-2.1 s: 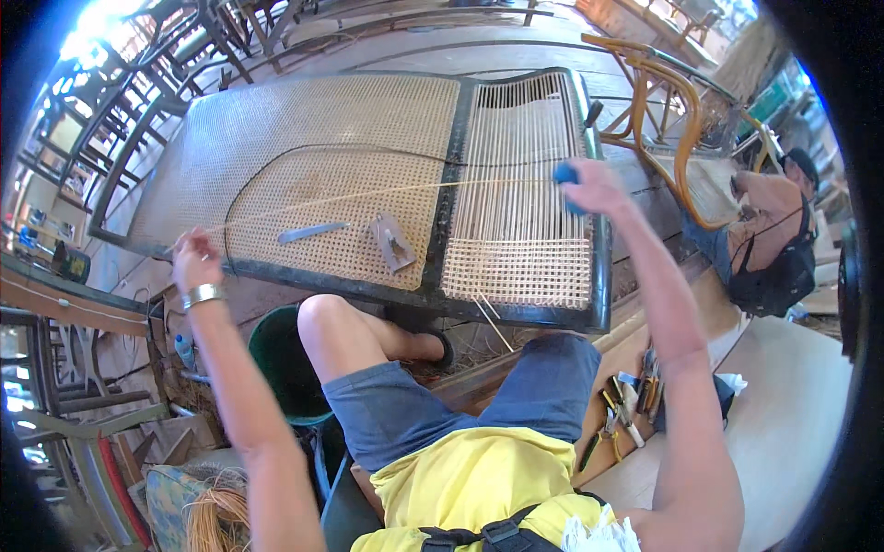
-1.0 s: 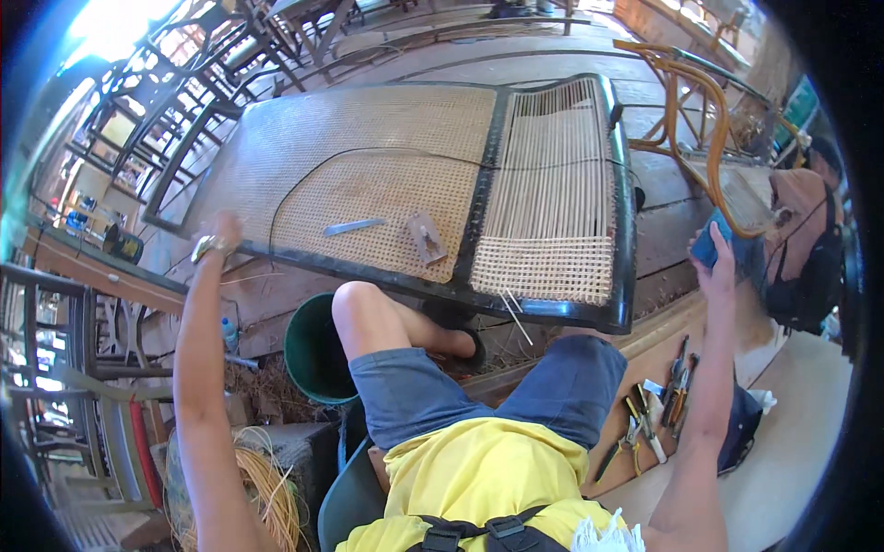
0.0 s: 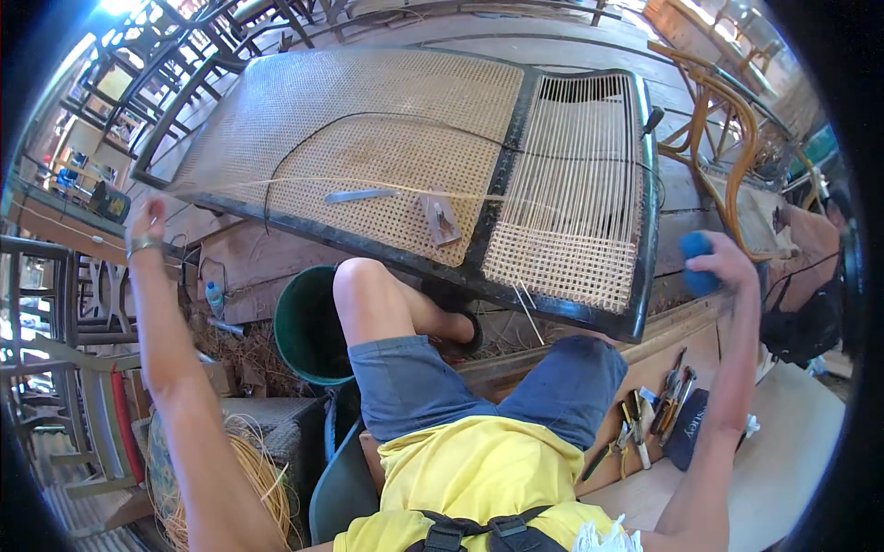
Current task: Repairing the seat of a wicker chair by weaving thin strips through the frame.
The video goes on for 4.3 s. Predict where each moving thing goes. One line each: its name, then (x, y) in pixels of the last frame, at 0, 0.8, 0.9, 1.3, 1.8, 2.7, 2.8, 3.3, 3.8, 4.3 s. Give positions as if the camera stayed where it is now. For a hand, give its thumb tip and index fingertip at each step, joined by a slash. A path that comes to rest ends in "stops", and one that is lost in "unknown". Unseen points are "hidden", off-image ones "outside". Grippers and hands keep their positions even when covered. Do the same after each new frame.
blue sponge: (698, 264) (476, 169) stops
thin rattan strip: (345, 181) (334, 188) (401, 158) (434, 237) (512, 297) (639, 325) (661, 303) (598, 293) (590, 294) (585, 297)
left hand: (146, 198)/(146, 195) (238, 159)/(246, 155) (288, 138)/(297, 134) (205, 210)/(205, 204) (333, 232)/(316, 218) (314, 270)/(308, 273) (297, 243)/(292, 250) (450, 283)/(443, 292) (466, 284)/(459, 296) (465, 288)/(461, 299)
right hand: (690, 265)/(687, 249) (384, 155)/(405, 138) (350, 172)/(348, 168) (603, 259)/(604, 265) (645, 333)/(645, 330) (758, 350)/(761, 347) (778, 342)/(780, 342) (674, 410)/(678, 400) (681, 392)/(678, 394) (671, 388)/(672, 395)

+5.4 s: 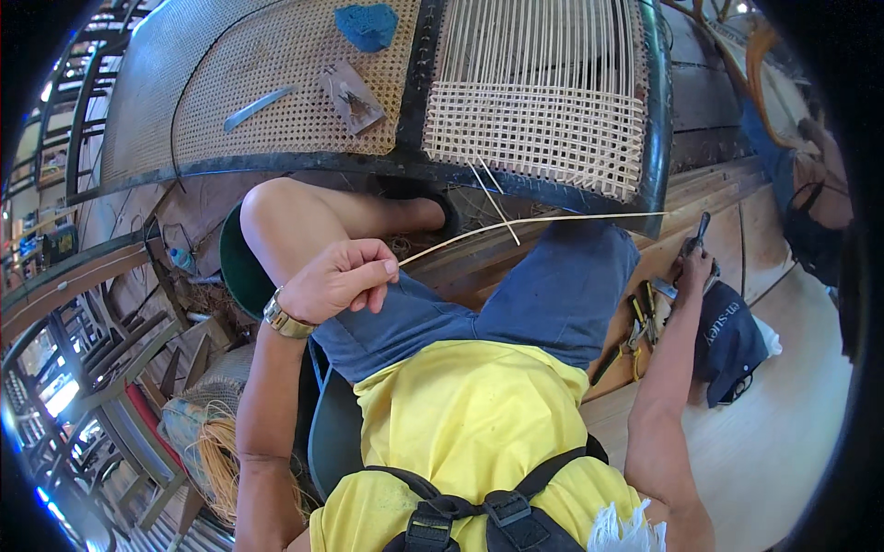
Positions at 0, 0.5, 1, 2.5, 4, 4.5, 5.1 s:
thin rattan strip: (518, 222) (541, 238) (565, 316) (539, 303) (573, 284) (562, 294) (546, 302)
black metal spokeshave: (693, 244) (718, 316) (563, 350) (584, 285) (595, 278) (597, 286) (599, 287)
left hand: (394, 267)/(392, 281) (429, 278)/(425, 290) (526, 336)/(517, 335) (487, 332)/(484, 331) (545, 301)/(551, 284) (538, 296)/(541, 303) (504, 313)/(506, 320)
right hand: (697, 245)/(694, 246) (727, 323)/(719, 323) (574, 333)/(577, 332) (574, 287)/(583, 288) (587, 279)/(581, 284) (587, 290)/(584, 295) (587, 286)/(587, 293)

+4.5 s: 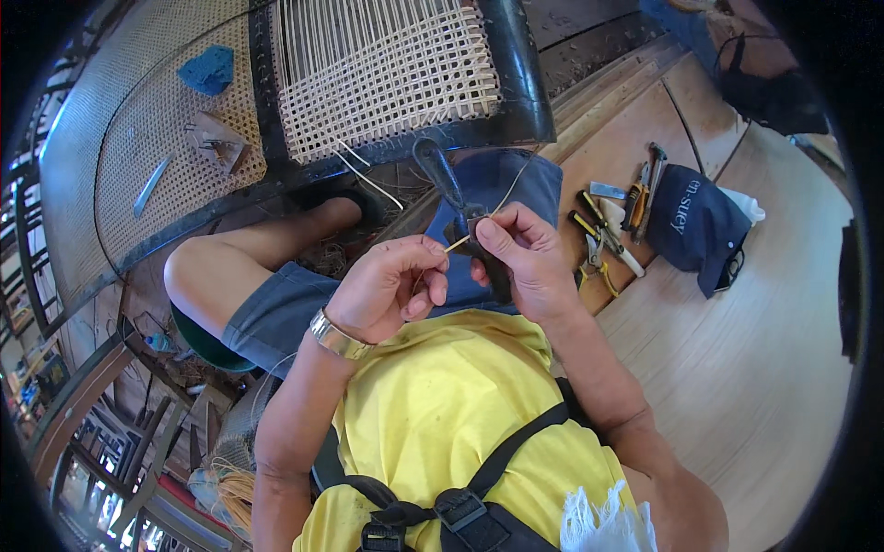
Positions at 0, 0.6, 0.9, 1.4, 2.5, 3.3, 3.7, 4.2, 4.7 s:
thin rattan strip: (460, 241) (447, 257) (454, 251) (498, 217) (490, 272) (517, 245) (499, 250) (339, 245) (495, 168)
black metal spokeshave: (468, 221) (473, 220) (481, 212) (467, 227) (596, 204) (565, 200) (627, 157) (753, 135) (519, 101)
left hand: (434, 253)/(440, 261) (406, 286)/(417, 291) (422, 291)/(435, 286) (464, 250)/(464, 257) (370, 346)/(360, 351) (455, 289)/(448, 291) (344, 355)/(337, 354) (163, 382)/(169, 388) (397, 31)/(345, 32)
right hand: (487, 226)/(489, 233) (485, 222)/(491, 230) (491, 217)/(496, 224) (478, 242)/(486, 241) (611, 202)/(614, 216) (576, 202)/(584, 221) (641, 152)/(649, 170) (762, 137)/(756, 141) (573, 81)/(567, 99)

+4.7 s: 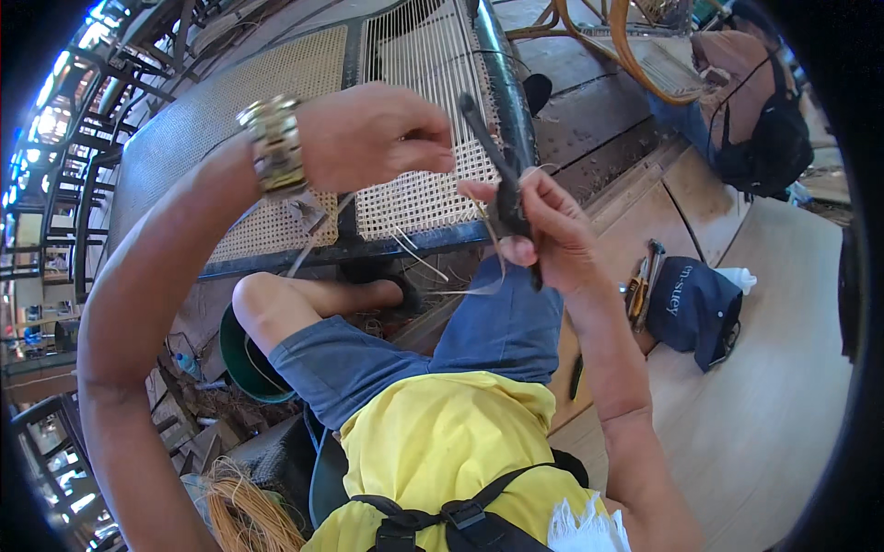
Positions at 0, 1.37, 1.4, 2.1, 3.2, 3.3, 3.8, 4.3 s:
thin rattan strip: (492, 237) (560, 296) (560, 296) (552, 297) (542, 304) (534, 302) (569, 281) (573, 284)
black metal spokeshave: (508, 200) (560, 268) (561, 269) (557, 274) (555, 285) (544, 285) (547, 294) (547, 295)
left hand: (446, 159)/(421, 153) (546, 307)/(541, 314) (548, 308)/(543, 315) (545, 306)/(538, 316) (525, 316)/(513, 323) (518, 316)/(507, 322) (526, 316)/(523, 311) (547, 311)/(531, 317)
right hand: (538, 186)/(537, 198) (578, 271)/(580, 263) (580, 271)/(580, 264) (567, 277)/(568, 277) (566, 286)/(565, 293) (556, 285)/(557, 292) (553, 293)/(554, 300) (559, 296)/(558, 306)

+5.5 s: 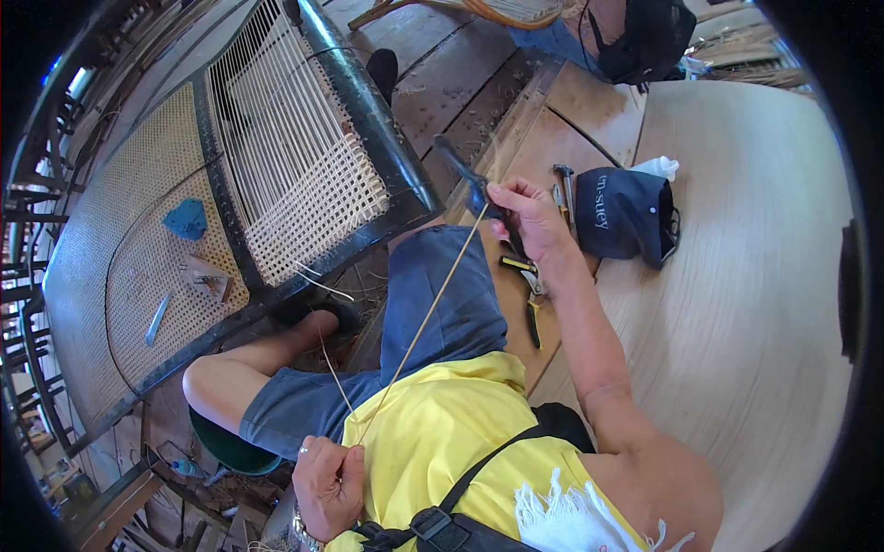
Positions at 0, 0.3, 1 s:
thin rattan strip: (431, 312) (432, 336) (297, 278)
black metal spokeshave: (481, 196) (571, 138) (359, 261)
left hand: (356, 452)/(348, 465) (308, 490)/(300, 502) (225, 294)/(229, 303)
right hand: (496, 186)/(500, 195) (581, 137)/(581, 143) (370, 236)/(371, 245)

